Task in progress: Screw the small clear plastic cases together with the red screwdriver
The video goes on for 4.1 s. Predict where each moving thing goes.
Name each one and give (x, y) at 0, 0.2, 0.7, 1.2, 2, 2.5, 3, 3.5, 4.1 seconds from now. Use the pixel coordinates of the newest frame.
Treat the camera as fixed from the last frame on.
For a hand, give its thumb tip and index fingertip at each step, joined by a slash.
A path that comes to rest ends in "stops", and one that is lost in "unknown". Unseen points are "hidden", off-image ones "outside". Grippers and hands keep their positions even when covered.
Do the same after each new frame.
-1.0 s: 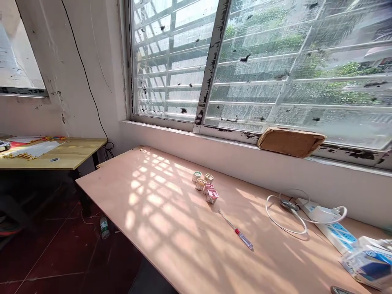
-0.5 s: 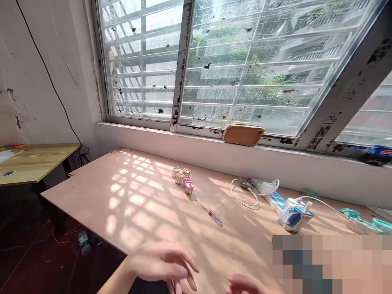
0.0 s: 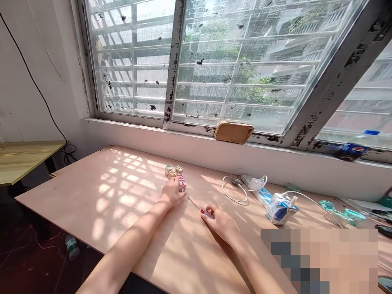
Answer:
red and purple handled screwdriver: (203, 211) (204, 211) (205, 210) (206, 207) (207, 208) (215, 207) (214, 204) (215, 205) hidden
pink plastic case lid: (183, 184) (184, 185) (183, 190) (191, 200) (198, 203) (198, 204) (197, 205) (200, 209) hidden
clear plastic case body: (182, 189) (183, 190) (182, 197) (190, 206) (192, 203) (192, 203) (190, 204) (193, 207) (193, 206)
left hand: (184, 193)/(182, 180) (187, 190)/(183, 180) (185, 197)/(182, 189) (192, 207)/(189, 200) (194, 209)/(195, 200) (196, 209)/(195, 201) (196, 212)/(197, 204) (195, 215)/(198, 203) (190, 211)/(192, 204)
right hand: (204, 214)/(206, 213) (205, 212)/(206, 214) (206, 212)/(206, 213) (208, 207)/(208, 210) (205, 207)/(203, 201) (215, 209)/(211, 208) (198, 208)/(195, 202) (200, 216)/(196, 203) unknown

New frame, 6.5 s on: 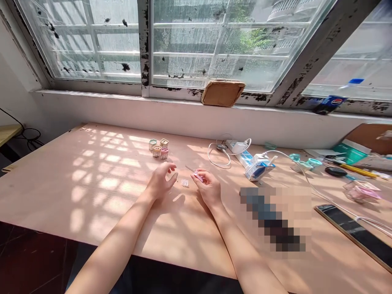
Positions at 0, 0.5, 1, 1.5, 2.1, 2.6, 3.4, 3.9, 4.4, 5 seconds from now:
pink plastic case lid: (198, 176) (178, 175) (175, 167) (176, 168) (178, 171) (180, 175) (181, 179) (183, 174) stops
clear plastic case body: (171, 172) (166, 164) stops
small clear plastic insert: (185, 183) (184, 183) (183, 183) (184, 183) (183, 182) (184, 177) (186, 180) (186, 175) stops
left hand: (174, 174)/(174, 168) (183, 179)/(185, 170) (174, 170)/(174, 159) (174, 172)/(177, 162) (177, 174)/(178, 164) (180, 178)/(185, 169) (182, 182)/(187, 174) (185, 181)/(183, 171) (189, 179)/(182, 170) (187, 178)/(183, 172)
right hand: (189, 174)/(191, 176) (183, 178)/(181, 172) (188, 186)/(177, 175) (192, 189)/(179, 178) (185, 184)/(182, 179) (187, 179)/(184, 173) (185, 182)/(180, 175) (185, 180)/(184, 169) (182, 179)/(187, 164) (183, 179)/(184, 167)

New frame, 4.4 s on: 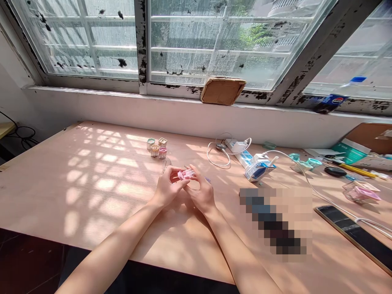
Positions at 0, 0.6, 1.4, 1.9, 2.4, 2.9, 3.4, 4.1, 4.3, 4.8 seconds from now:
red and purple handled screwdriver: (207, 180) (207, 180) (207, 180) (207, 180) (207, 180) (207, 180) (207, 180) (197, 176) (197, 171) (183, 178)
pink plastic case lid: (186, 174) (185, 176) (185, 177) (184, 178) (182, 174) (166, 160) stops
small clear plastic insert: (189, 174) (187, 176) (187, 177) (186, 178) (184, 174) (167, 161) stops
left hand: (190, 181)/(182, 171) (187, 180)/(183, 174) (187, 180)/(185, 178) (188, 180)/(185, 179) (184, 176)/(181, 172) (169, 164)/(164, 158) stops
right hand: (183, 181)/(188, 165) (183, 181)/(185, 168) (181, 183)/(186, 173) (182, 183)/(184, 174) (181, 182)/(187, 170) (176, 185)/(173, 183) (176, 185)/(174, 188) (200, 177)/(203, 177) (200, 173)/(203, 173) (191, 176)/(191, 174)

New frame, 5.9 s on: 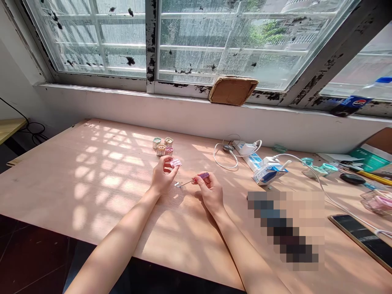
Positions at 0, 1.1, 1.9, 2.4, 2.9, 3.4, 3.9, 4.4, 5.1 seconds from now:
red and purple handled screwdriver: (195, 180) (218, 176) (217, 177) (218, 177) (218, 176) (216, 177) (210, 180) (213, 184) (212, 193)
pink plastic case lid: (175, 163) (188, 178) (189, 181) (190, 181) (187, 179) (178, 167) (180, 169) (183, 173) (184, 174)
small clear plastic insert: (176, 163) (190, 178) (191, 181) (191, 181) (189, 179) (180, 167) (181, 169) (185, 173) (186, 174)
left hand: (178, 166)/(173, 159) (187, 182)/(191, 174) (190, 185)/(195, 182) (189, 183)/(192, 186) (188, 181)/(190, 182) (181, 170)/(180, 170) (184, 172)/(178, 172) (187, 177)/(180, 175) (186, 178)/(182, 177)
right hand: (196, 175)/(198, 177) (221, 168)/(221, 173) (217, 168)/(218, 174) (217, 169)/(219, 174) (216, 170)/(217, 173) (217, 170)/(213, 173) (204, 175)/(207, 176) (204, 184)/(206, 183) (204, 191)/(200, 191)

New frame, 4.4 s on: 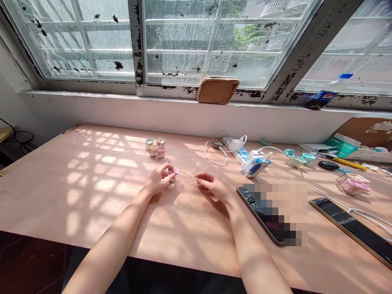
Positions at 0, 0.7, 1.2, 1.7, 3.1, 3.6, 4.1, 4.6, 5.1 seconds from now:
red and purple handled screwdriver: (197, 178) (194, 186) (194, 186) (194, 186) (201, 174) (201, 173) (201, 173) (202, 173) (203, 168)
right hand: (195, 180)/(197, 179) (195, 187)/(192, 188) (196, 186)/(192, 188) (196, 186)/(192, 187) (202, 174)/(200, 175) (202, 174)/(200, 175) (202, 173)/(200, 174) (201, 173)/(199, 174) (204, 171)/(203, 168)

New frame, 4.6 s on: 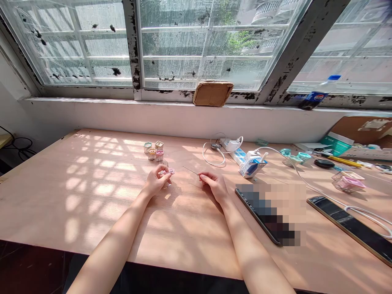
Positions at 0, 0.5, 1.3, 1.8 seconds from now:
red and purple handled screwdriver: (200, 175) (201, 171) (213, 171) (202, 178)
pink plastic case lid: (170, 171) (172, 171) (181, 181) (184, 188)
small clear plastic insert: (171, 171) (173, 171) (183, 181) (185, 188)
left hand: (174, 173)/(168, 174) (173, 175)/(173, 174) (183, 184)/(183, 185) (185, 191)/(185, 192)
right hand: (199, 175)/(198, 176) (202, 173)/(200, 170) (214, 165)/(215, 169) (200, 172)/(202, 177)

